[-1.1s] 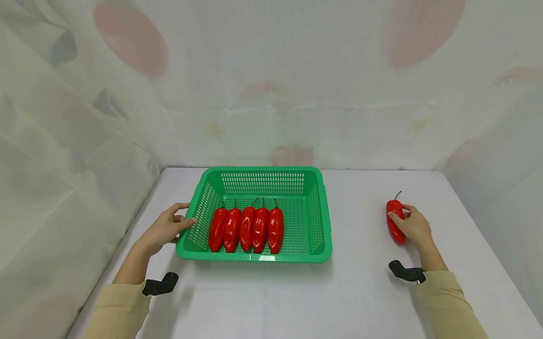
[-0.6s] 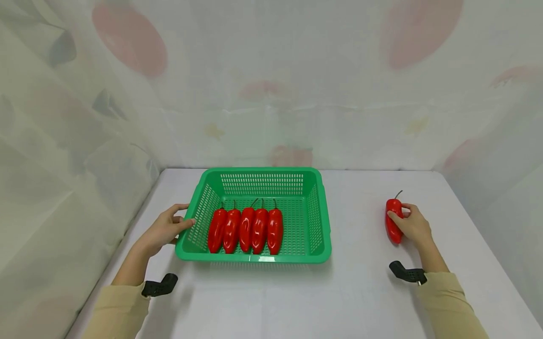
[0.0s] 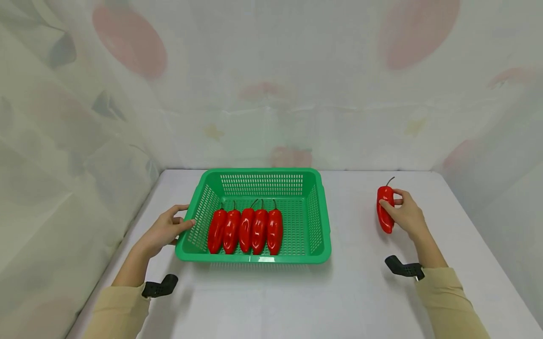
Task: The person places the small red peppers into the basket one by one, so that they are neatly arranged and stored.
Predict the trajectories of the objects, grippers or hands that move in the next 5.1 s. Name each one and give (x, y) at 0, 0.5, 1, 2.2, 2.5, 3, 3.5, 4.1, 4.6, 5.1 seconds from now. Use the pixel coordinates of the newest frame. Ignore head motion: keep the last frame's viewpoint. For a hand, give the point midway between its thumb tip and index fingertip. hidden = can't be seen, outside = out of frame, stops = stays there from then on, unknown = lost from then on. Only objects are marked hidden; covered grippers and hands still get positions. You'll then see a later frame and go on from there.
small red pepper: (386, 209) (374, 200) (359, 193) (319, 192) (310, 196) (295, 204) (291, 214) (290, 221) (290, 226) (290, 229)
right hand: (383, 197) (372, 186) (356, 179) (314, 177) (304, 180) (289, 189) (282, 199) (281, 207) (281, 212) (282, 218)

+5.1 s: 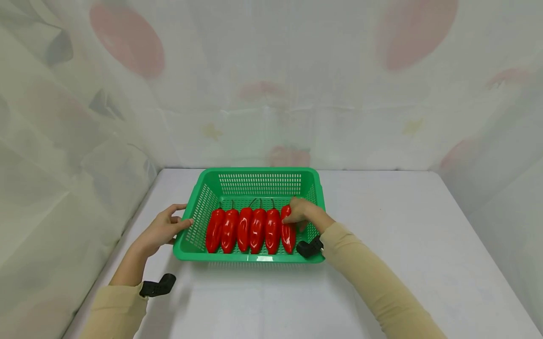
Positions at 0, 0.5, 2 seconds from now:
right hand: (281, 217) (282, 223) (280, 195)

